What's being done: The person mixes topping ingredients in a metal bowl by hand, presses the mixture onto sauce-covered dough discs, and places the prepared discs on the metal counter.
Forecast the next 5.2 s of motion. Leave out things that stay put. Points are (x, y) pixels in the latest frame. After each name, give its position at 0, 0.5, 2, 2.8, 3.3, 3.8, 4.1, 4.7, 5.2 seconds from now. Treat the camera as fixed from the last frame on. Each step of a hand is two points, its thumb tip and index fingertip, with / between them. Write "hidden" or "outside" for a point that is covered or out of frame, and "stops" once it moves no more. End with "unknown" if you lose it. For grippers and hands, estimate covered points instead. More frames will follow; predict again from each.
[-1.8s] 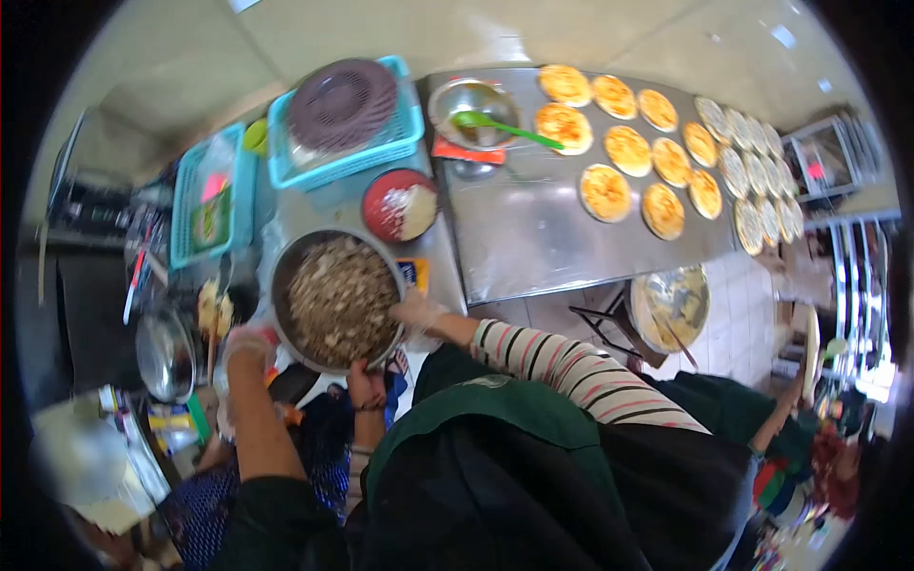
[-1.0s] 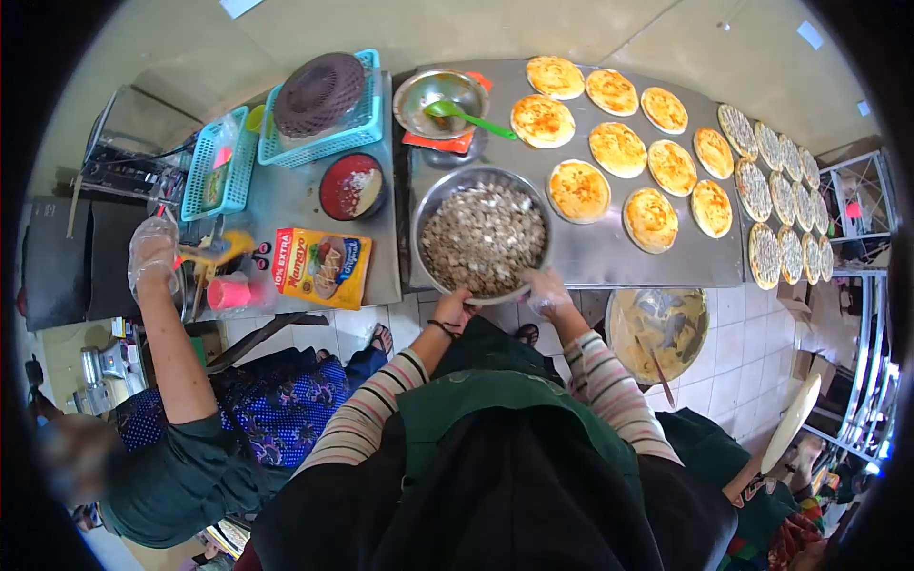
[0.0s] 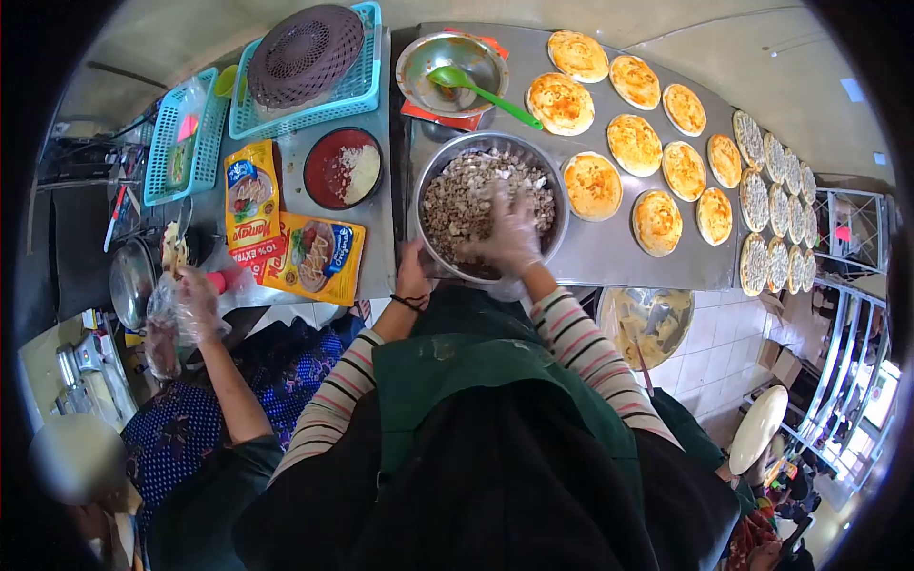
sauce-covered dough disc: (591, 186) (591, 186) (591, 186) (591, 186) (591, 186) (591, 186) (586, 188) (621, 202) (598, 231)
left hand: (425, 242)/(413, 232) (423, 226)/(440, 231) (441, 221)/(467, 235) (427, 246)/(420, 234) (433, 248)/(426, 232) (463, 204)/(450, 175) (582, 144)/(571, 156) (619, 165)/(629, 178) (570, 191)/(606, 198)
right hand: (480, 238)/(508, 187) (490, 216)/(499, 200) (513, 253)/(516, 222) (502, 233)/(498, 202) (473, 203)/(481, 181) (495, 239)/(494, 207) (639, 274)/(632, 261) (678, 267)/(672, 255) (679, 285)/(670, 270)

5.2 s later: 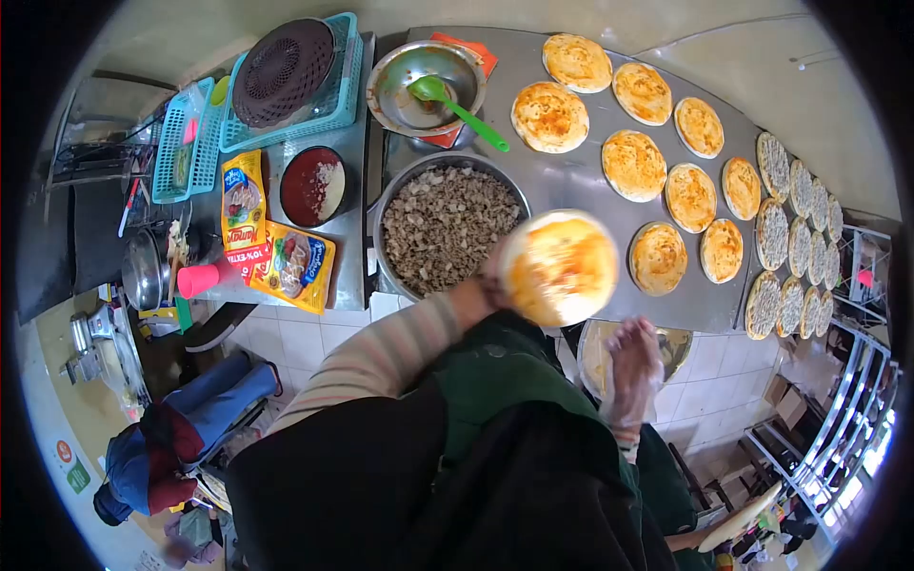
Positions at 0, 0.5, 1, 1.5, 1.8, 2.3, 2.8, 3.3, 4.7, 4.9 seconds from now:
sauce-covered dough disc: (560, 268) (378, 251) (418, 226) (427, 215) (434, 217) (432, 217) (436, 223) (440, 232) (426, 215) (432, 218)
left hand: (527, 224)/(568, 235) (339, 226)/(372, 218) (390, 198)/(421, 192) (397, 190)/(430, 182) (406, 187)/(438, 182) (397, 190)/(429, 181) (408, 192)/(439, 187) (413, 198)/(440, 191) (393, 188)/(425, 181) (400, 188)/(431, 179)
right hand: (649, 338)/(643, 318) (455, 249)/(454, 222) (448, 258)/(441, 233) (437, 224)/(438, 205) (427, 228)/(426, 210) (455, 214)/(456, 202) (426, 208)/(427, 191) (428, 204)/(427, 193) (435, 218)/(432, 204) (413, 214)/(413, 202)

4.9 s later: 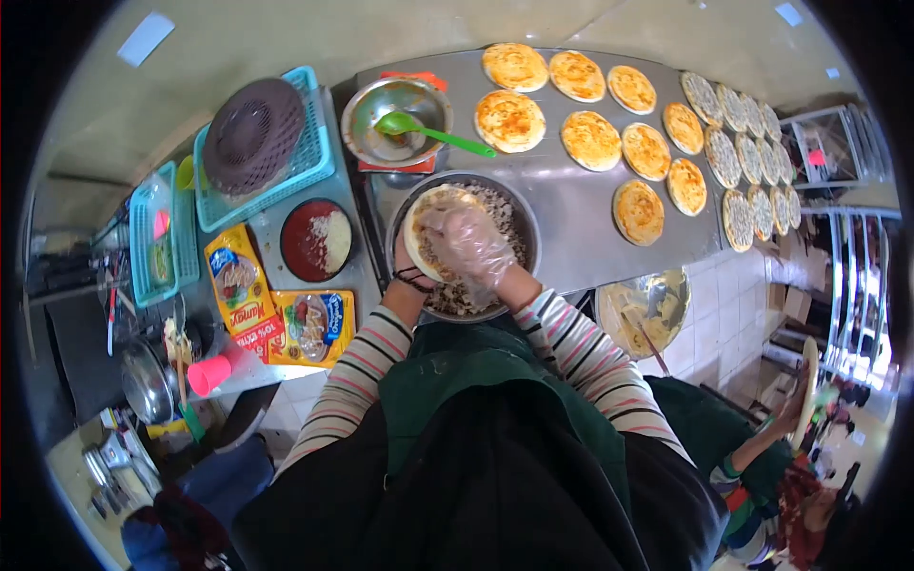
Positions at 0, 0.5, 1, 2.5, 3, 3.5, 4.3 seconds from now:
sauce-covered dough disc: (447, 234) (432, 219) (587, 208) (557, 195) stops
sauce-covered dough disc: (638, 213) (638, 213) (638, 213) (427, 282) (432, 269) (438, 241) (447, 231)
left hand: (409, 215)/(436, 199) (432, 202)/(468, 193) (544, 173)/(564, 184) (383, 276)/(416, 254) (401, 252)/(427, 239) (410, 228)/(437, 214) (413, 220)/(439, 205)
right hand: (434, 232)/(429, 221) (530, 247)/(526, 218) (640, 204)/(608, 202) (473, 245)/(471, 214) (443, 252)/(428, 232) (449, 248)/(442, 231) (455, 255)/(448, 242)

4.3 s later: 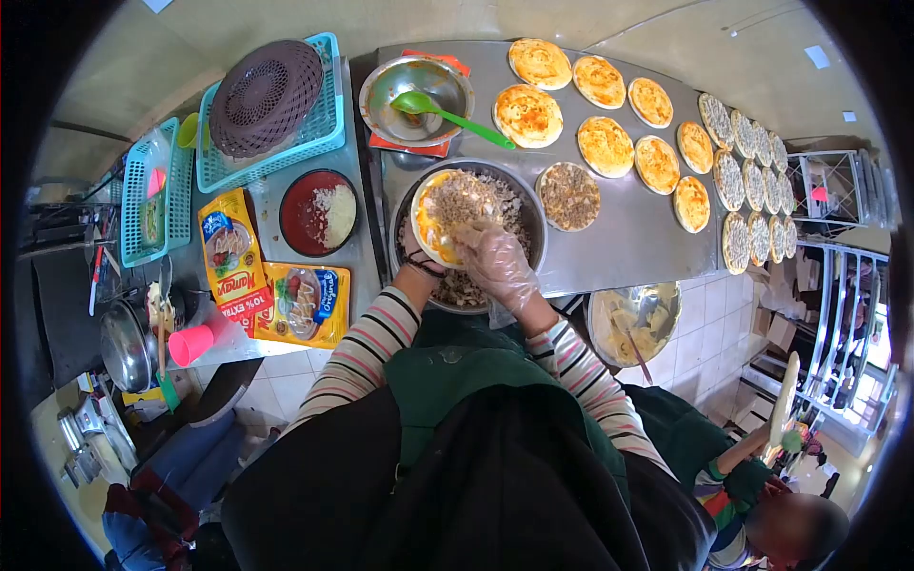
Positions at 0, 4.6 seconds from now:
right hand: (466, 244)/(460, 229) (494, 203)/(490, 189)

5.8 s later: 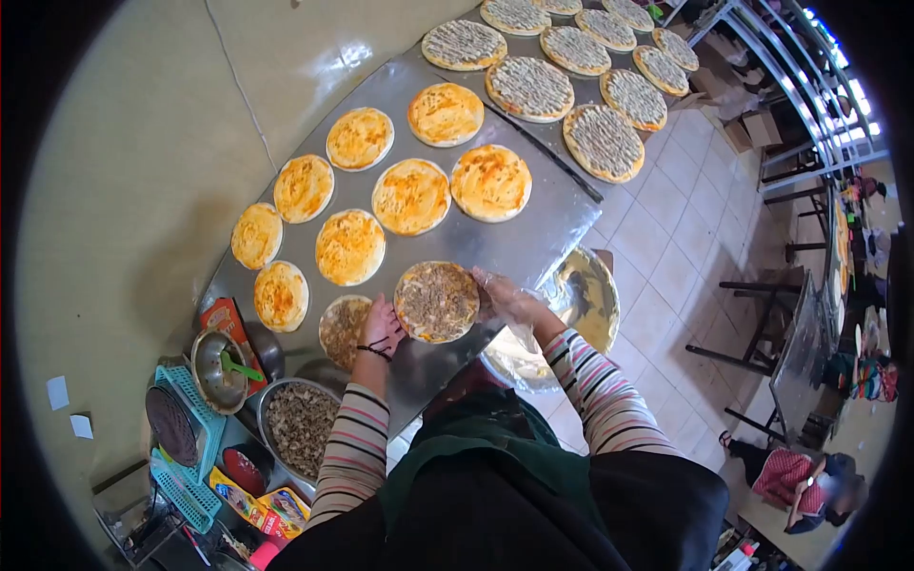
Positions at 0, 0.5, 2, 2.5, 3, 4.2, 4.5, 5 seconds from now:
sauce-covered dough disc: (490, 183) (488, 184) (394, 437) (343, 526) (306, 469) (304, 421) (305, 428) (307, 432)
left hand: (380, 293)/(401, 297) (448, 219)/(480, 234) (377, 456)/(420, 446) (315, 545)/(317, 532) (278, 476)/(286, 466) (280, 433)/(284, 417) (276, 437)/(278, 422) (279, 443)/(281, 433)
right hand: (477, 269)/(461, 279) (489, 136)/(494, 139) (495, 537)/(474, 495) (334, 499)/(326, 476) (305, 442)/(302, 432) (280, 467)/(271, 461) (270, 442)/(268, 434) (266, 452)/(263, 439)

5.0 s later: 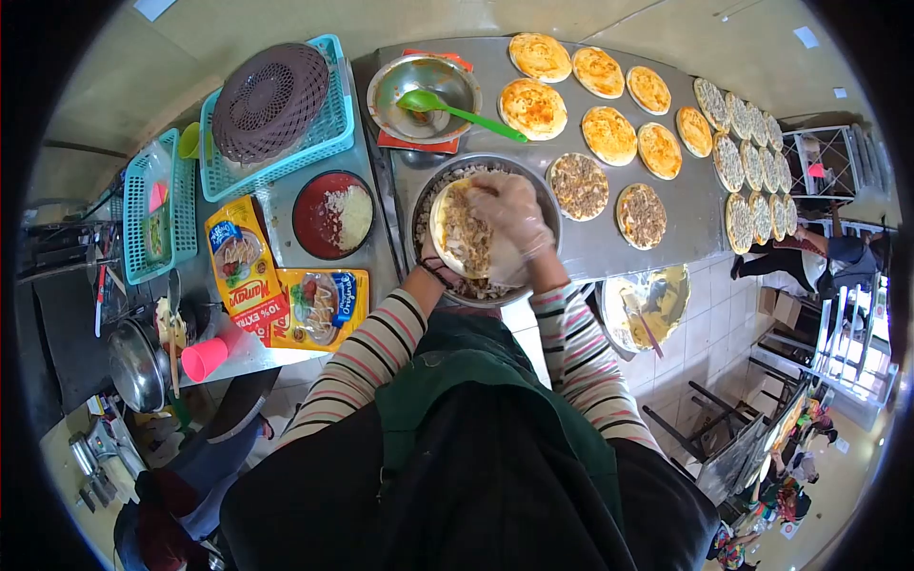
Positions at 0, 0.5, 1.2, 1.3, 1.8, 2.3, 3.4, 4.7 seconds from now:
sauce-covered dough disc: (473, 226) (469, 230) (467, 227) (462, 222) (454, 213) (452, 212) hidden (700, 219)
left hand: (445, 211)/(469, 201) (442, 213)/(471, 206) (438, 206)/(467, 198) (432, 203)/(462, 194) (420, 196)/(451, 186) (419, 197)/(452, 185) unknown
right hand: (471, 201)/(470, 187) (463, 211)/(461, 200) (462, 216)/(459, 207) (486, 214)/(482, 204) (494, 232)/(491, 221) (482, 241)/(474, 221) (497, 215)/(496, 205) (725, 229)/(705, 231)

